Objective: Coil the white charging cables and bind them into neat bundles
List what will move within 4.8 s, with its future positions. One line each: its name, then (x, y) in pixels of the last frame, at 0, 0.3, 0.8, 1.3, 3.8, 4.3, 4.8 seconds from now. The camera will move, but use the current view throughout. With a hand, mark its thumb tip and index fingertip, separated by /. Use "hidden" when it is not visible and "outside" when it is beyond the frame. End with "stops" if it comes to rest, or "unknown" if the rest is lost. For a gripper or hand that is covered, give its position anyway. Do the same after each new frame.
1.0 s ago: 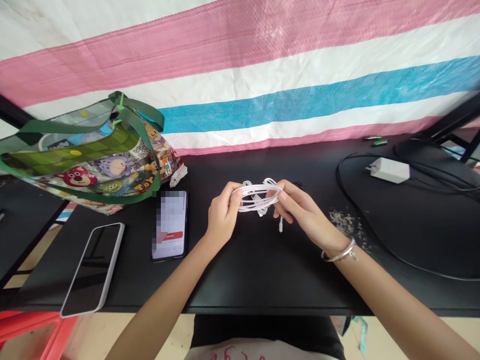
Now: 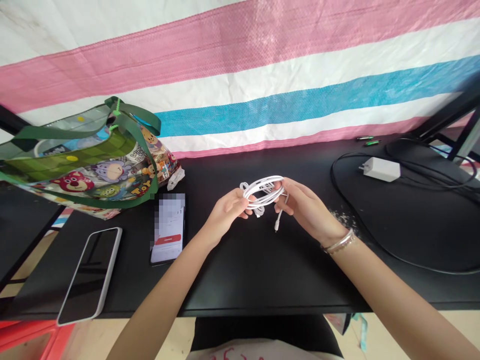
white charging cable: (264, 192) (263, 193) (264, 193) (262, 192) (257, 194) (257, 193) (252, 203)
left hand: (255, 196)/(251, 205) (254, 197)/(243, 207) (249, 193)/(245, 207) (245, 188)/(244, 200) (231, 191)/(245, 205) (232, 184)/(241, 200) (234, 188)/(246, 197)

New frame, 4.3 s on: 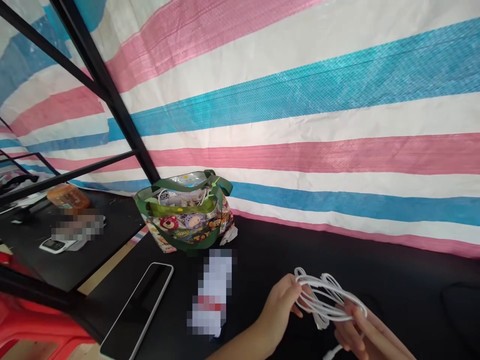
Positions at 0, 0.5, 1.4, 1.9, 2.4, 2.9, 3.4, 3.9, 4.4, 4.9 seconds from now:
white charging cable: (330, 298) (323, 308) (323, 310) (322, 307) (321, 311) (322, 312) (307, 290) (303, 285) (314, 296) (330, 316)
left hand: (304, 278)/(306, 296) (304, 282)/(311, 292) (305, 286)/(311, 302) (300, 289)/(313, 290) (299, 290)/(315, 300) (302, 292)/(318, 301) (288, 269)/(300, 280) (290, 267)/(298, 276) (298, 275)/(307, 285) (314, 290)/(329, 307)
right hand: (351, 302)/(340, 321) (340, 308)/(335, 328) (335, 307)/(330, 319) (332, 303)/(315, 283) (331, 306)/(314, 297) (333, 306)/(319, 301) (336, 304)/(323, 288) (323, 319)/(315, 318) (337, 306)/(335, 310) (356, 301)/(351, 303)

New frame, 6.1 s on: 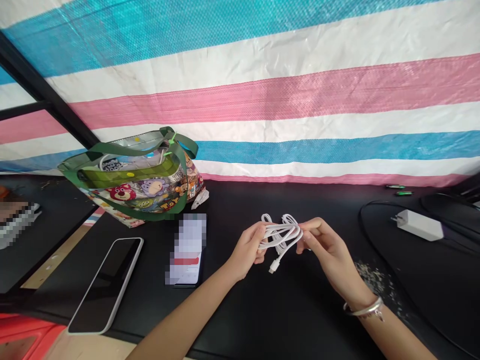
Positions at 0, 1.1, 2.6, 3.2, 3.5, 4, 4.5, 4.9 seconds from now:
white charging cable: (281, 236) (282, 238) (285, 245) (276, 243) (279, 244) (286, 253) (286, 248) (287, 245)
left hand: (271, 222)/(280, 230) (264, 228)/(277, 229) (278, 242)/(285, 232) (269, 232)/(279, 233) (274, 235)/(286, 235) (280, 246)/(295, 247) (267, 248)/(280, 237) (262, 247)/(275, 238)
right hand: (302, 230)/(296, 231) (300, 231)/(293, 230) (304, 231)/(296, 228) (295, 232)/(285, 228) (287, 236)/(284, 231) (290, 243)/(282, 249) (295, 240)/(286, 244) (299, 242)/(286, 242)

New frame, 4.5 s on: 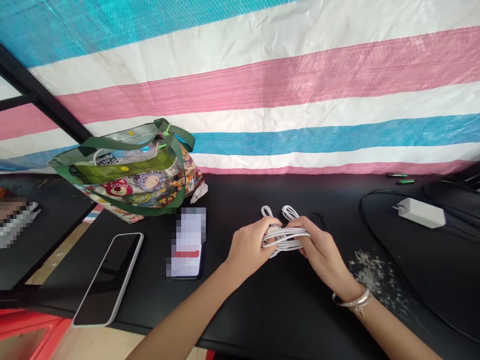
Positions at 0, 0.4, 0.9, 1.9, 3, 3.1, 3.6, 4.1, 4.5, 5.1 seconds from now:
left hand: (266, 240)/(279, 228) (262, 239)/(274, 230) (260, 240)/(279, 219) (263, 230)/(283, 226) (275, 230)/(290, 228) (275, 230)/(290, 227) (273, 227)/(284, 219) (275, 230)/(286, 220) (275, 228)/(287, 220) (274, 226)/(284, 222)
right hand: (295, 231)/(285, 235) (299, 233)/(285, 233) (296, 231)/(279, 234) (283, 232)/(275, 235) (291, 226)/(283, 240) (291, 226)/(282, 237) (294, 222)/(273, 225) (295, 226)/(277, 229) (294, 227)/(274, 226) (292, 228)/(274, 226)

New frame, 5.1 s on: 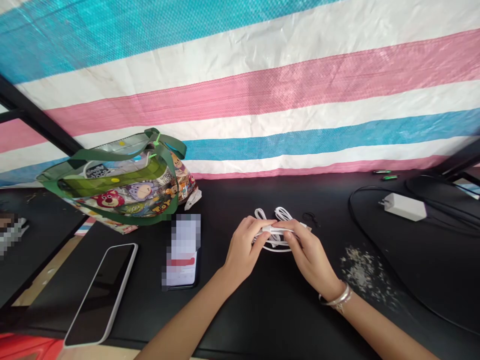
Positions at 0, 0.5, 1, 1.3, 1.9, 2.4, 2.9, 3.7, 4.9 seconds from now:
left hand: (266, 229)/(276, 224) (263, 228)/(273, 223) (260, 224)/(269, 229) (259, 224)/(266, 232) (260, 224)/(265, 233) (264, 228)/(273, 224) (265, 228)/(274, 227) (266, 222)/(273, 225) (266, 232)/(270, 231)
right hand: (283, 230)/(266, 229) (280, 229)/(266, 229) (292, 217)/(274, 220) (290, 220)/(277, 221) (282, 227)/(279, 225) (287, 223)/(282, 222) (284, 222)/(279, 222) (286, 224)/(277, 214) (283, 227)/(278, 238)

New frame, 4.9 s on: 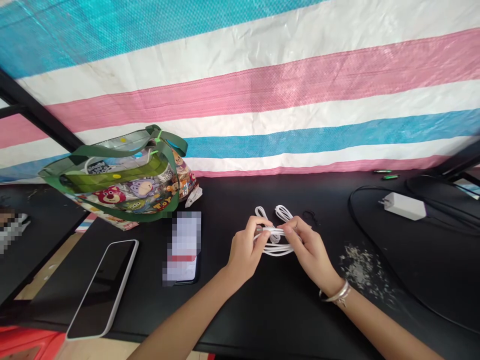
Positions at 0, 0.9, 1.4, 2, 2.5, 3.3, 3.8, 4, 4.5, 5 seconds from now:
white charging cable: (276, 242) (278, 241) (276, 240) (279, 244) (294, 266) (289, 259) (284, 253) (283, 250) (281, 250) (281, 248)
black twist tie: (309, 217) (310, 213) (310, 211) (305, 218) (287, 235) (289, 244) (285, 242) (282, 240) stops
left hand: (266, 229)/(270, 228) (262, 228)/(270, 231) (260, 226)/(269, 229) (266, 229)/(273, 232) (280, 245)/(287, 251) (276, 237)/(277, 246) (274, 233)/(276, 241) (274, 230)/(275, 239) (273, 232)/(276, 239) (270, 230)/(278, 237)
right hand: (283, 224)/(278, 236) (294, 215)/(285, 221) (307, 210)/(298, 211) (291, 211)/(293, 215) (275, 229)/(285, 231) (280, 234)/(294, 243) (284, 238)/(288, 246) (282, 236)/(285, 243) (276, 238)/(282, 243) (278, 239)/(279, 239)

